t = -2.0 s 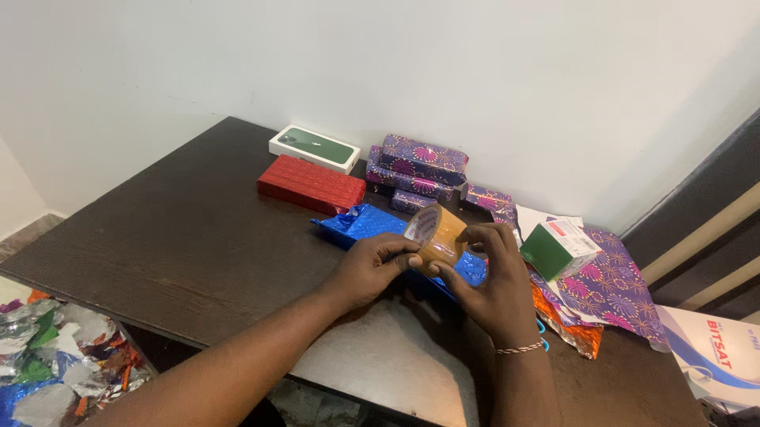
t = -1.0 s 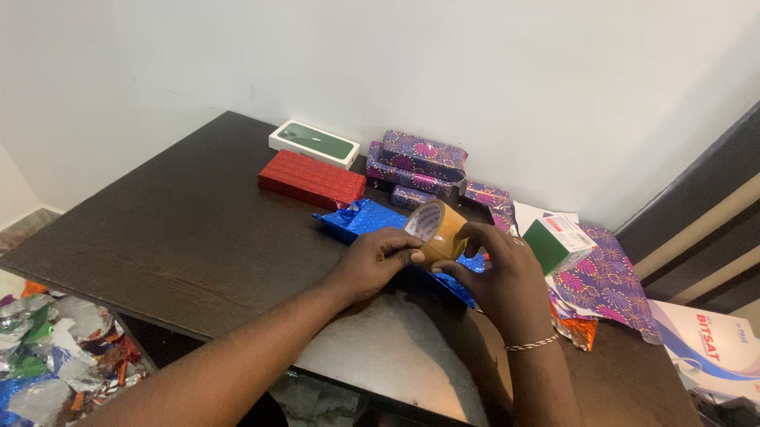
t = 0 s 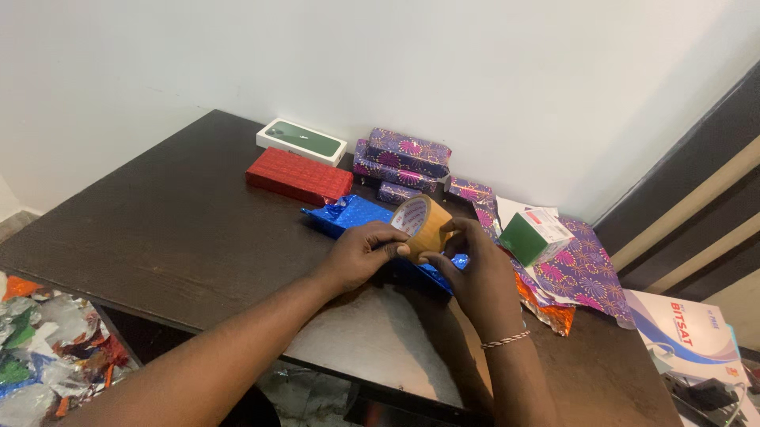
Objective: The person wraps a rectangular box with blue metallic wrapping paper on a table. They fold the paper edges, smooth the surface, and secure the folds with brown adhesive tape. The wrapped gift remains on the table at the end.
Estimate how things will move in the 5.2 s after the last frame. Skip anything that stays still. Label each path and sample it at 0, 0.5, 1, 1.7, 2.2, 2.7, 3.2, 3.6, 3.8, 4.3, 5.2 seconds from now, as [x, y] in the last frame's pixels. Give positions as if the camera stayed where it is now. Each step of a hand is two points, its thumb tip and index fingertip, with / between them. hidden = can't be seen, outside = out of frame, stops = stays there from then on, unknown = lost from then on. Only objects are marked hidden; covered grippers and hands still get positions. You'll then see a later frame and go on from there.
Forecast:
right hand: [423, 261]/[449, 232] [423, 261]/[451, 235] [428, 259]/[450, 237] [451, 246]/[455, 233] [452, 248]/[455, 234] [447, 239]/[459, 237] [462, 239]/[460, 231] [459, 248]/[464, 239] [455, 245]/[465, 237] [459, 241]/[467, 241] [449, 262]/[460, 243]

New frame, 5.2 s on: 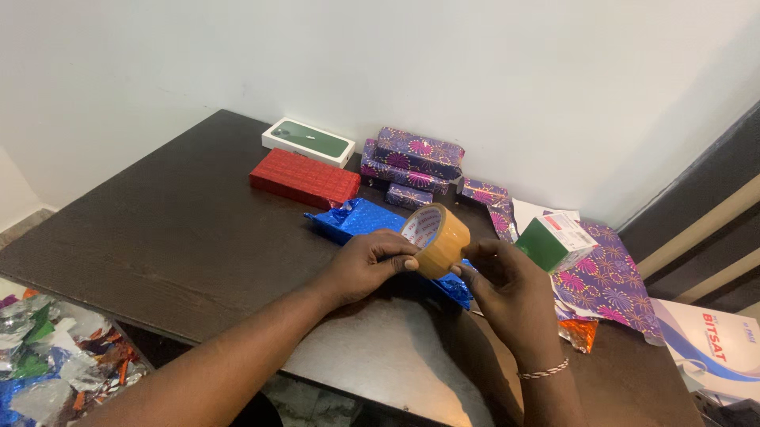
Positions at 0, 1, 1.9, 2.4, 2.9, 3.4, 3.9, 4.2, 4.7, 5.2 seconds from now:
left hand: [413, 267]/[418, 254] [417, 282]/[409, 265] [415, 277]/[413, 260] stops
right hand: [456, 272]/[468, 252] [448, 271]/[457, 256] [440, 259]/[459, 257] [464, 260]/[474, 241] [451, 262]/[457, 254] [443, 256]/[461, 257] [429, 272]/[451, 267] [449, 268]/[461, 251] [446, 263]/[454, 263] [437, 271]/[452, 268]

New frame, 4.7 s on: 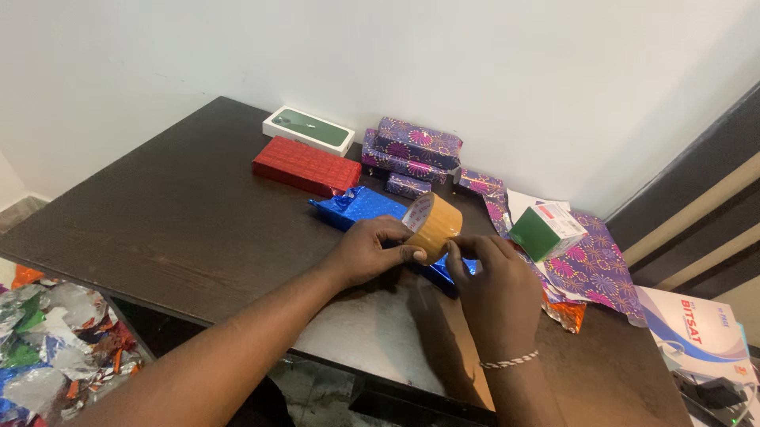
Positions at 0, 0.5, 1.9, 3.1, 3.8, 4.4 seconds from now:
brown tape roll: [432, 228] [434, 227] [432, 227] [434, 224] [447, 225] [482, 219]
small piece of brown tape: hidden hidden [436, 245] [486, 224] [500, 173] [500, 171]
left hand: [421, 257]/[417, 246] [422, 257]/[418, 244] [415, 230]/[422, 226] [415, 233]/[419, 224] [413, 239]/[418, 214] [402, 256]/[418, 244]
right hand: [452, 246]/[459, 246] [442, 254]/[456, 251] [443, 252]/[479, 233] [493, 237]/[529, 197] [427, 240]/[541, 184] [471, 229]/[518, 160]

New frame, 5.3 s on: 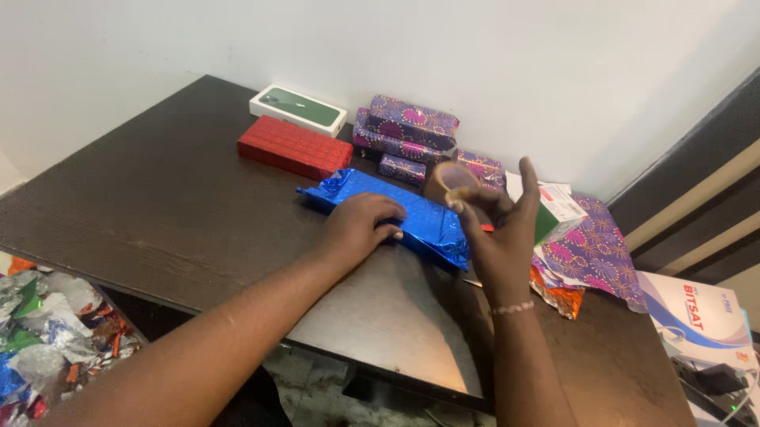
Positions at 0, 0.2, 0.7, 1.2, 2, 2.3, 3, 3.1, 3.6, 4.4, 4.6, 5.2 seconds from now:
box wrapped in blue metallic paper: [392, 213] [392, 208] [379, 206] [374, 206] [370, 206] [368, 208] [365, 206] [361, 206] [345, 207] [383, 180] [384, 177] [397, 156]
small piece of brown tape: [455, 197] [434, 223] [411, 238] [416, 231] [415, 231] [412, 232] [415, 233] [414, 231] [412, 224] hidden hidden hidden
left hand: [400, 235]/[402, 219] [401, 234]/[402, 220] [400, 231]/[405, 219] [401, 233]/[405, 219] [401, 231]/[404, 218] [401, 230]/[405, 217] [402, 231]/[405, 218] [402, 232]/[405, 220] [400, 218]/[403, 215] [431, 212]/[436, 205] [426, 212]/[433, 204] [428, 200]/[429, 173]
right hand: [456, 210]/[520, 160] [437, 235]/[488, 174] [411, 246]/[450, 181] [408, 244]/[441, 181] [420, 237]/[430, 222] [418, 242]/[418, 227] [422, 248]/[421, 232] [418, 245]/[427, 218] [415, 253]/[431, 207] [428, 241]/[472, 191] [427, 238]/[472, 189] [467, 223]/[527, 183]

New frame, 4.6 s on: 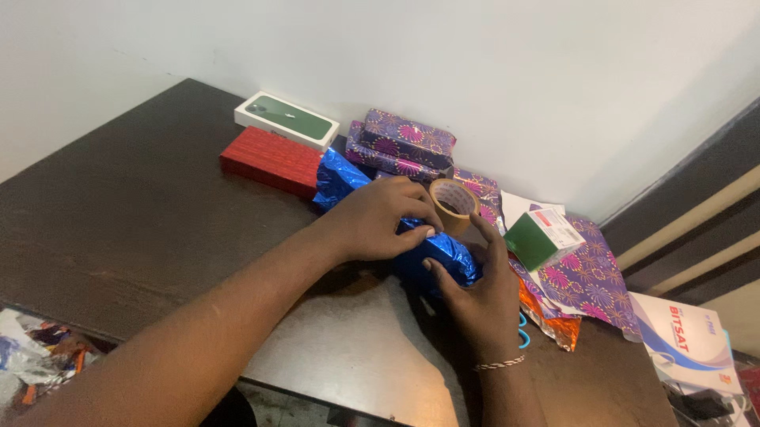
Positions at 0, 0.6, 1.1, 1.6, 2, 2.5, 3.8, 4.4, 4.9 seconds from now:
box wrapped in blue metallic paper: [398, 227] [421, 222] [426, 180] [405, 172] [446, 159] [420, 160] [415, 194] [415, 196] [409, 195]
small piece of brown tape: hidden hidden hidden hidden hidden [450, 149] [444, 188] stops
left hand: [427, 238]/[434, 229] [431, 227]/[432, 198] [409, 164]/[401, 123] [400, 114]/[393, 109] [462, 175]/[429, 152] [419, 130]/[409, 116] [415, 138]/[411, 139] [431, 147]/[413, 133] [416, 125]/[397, 125]
right hand: [427, 265]/[476, 214] [471, 252]/[535, 210] [446, 186]/[469, 169] [422, 167]/[461, 142] [439, 178]/[503, 163] [426, 190]/[458, 161] [458, 161]/[456, 166] [458, 157]/[455, 163] [452, 158]/[449, 166]

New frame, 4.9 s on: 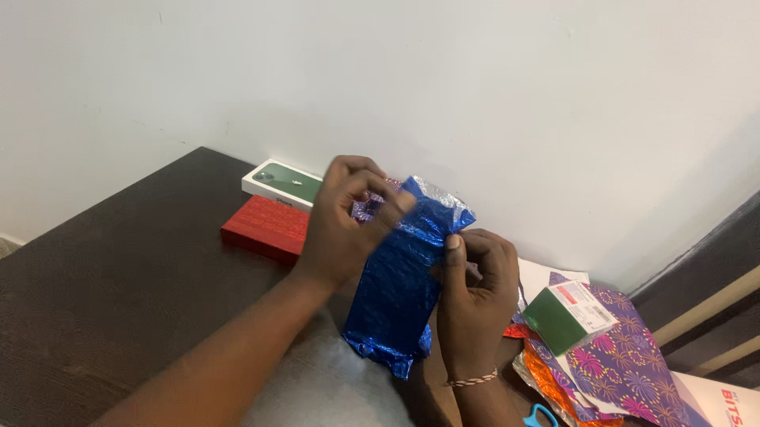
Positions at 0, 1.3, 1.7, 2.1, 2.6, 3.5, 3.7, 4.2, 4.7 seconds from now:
box wrapped in blue metallic paper: [404, 280] [407, 283] [405, 285] [400, 288] [396, 290] [398, 293] [398, 295] [398, 290] [392, 291]
small piece of brown tape: [437, 273] [441, 276] [440, 282] [435, 280] [435, 288] [434, 293] [436, 298] [438, 285] [433, 289]
left hand: [409, 205]/[391, 201] [421, 214]/[409, 225] [418, 202]/[410, 221] [416, 201]/[407, 225] [421, 209]/[412, 228] [408, 201]/[410, 217] [404, 210]/[412, 194] [420, 234]/[430, 223] [417, 236]/[421, 221]
right hand: [452, 239]/[450, 246] [457, 241]/[459, 240] [461, 244]/[457, 246] [451, 239]/[451, 251] [461, 233]/[442, 243] [449, 246]/[441, 215] [448, 253]/[450, 212] [453, 242]/[461, 237] [445, 241]/[457, 224]

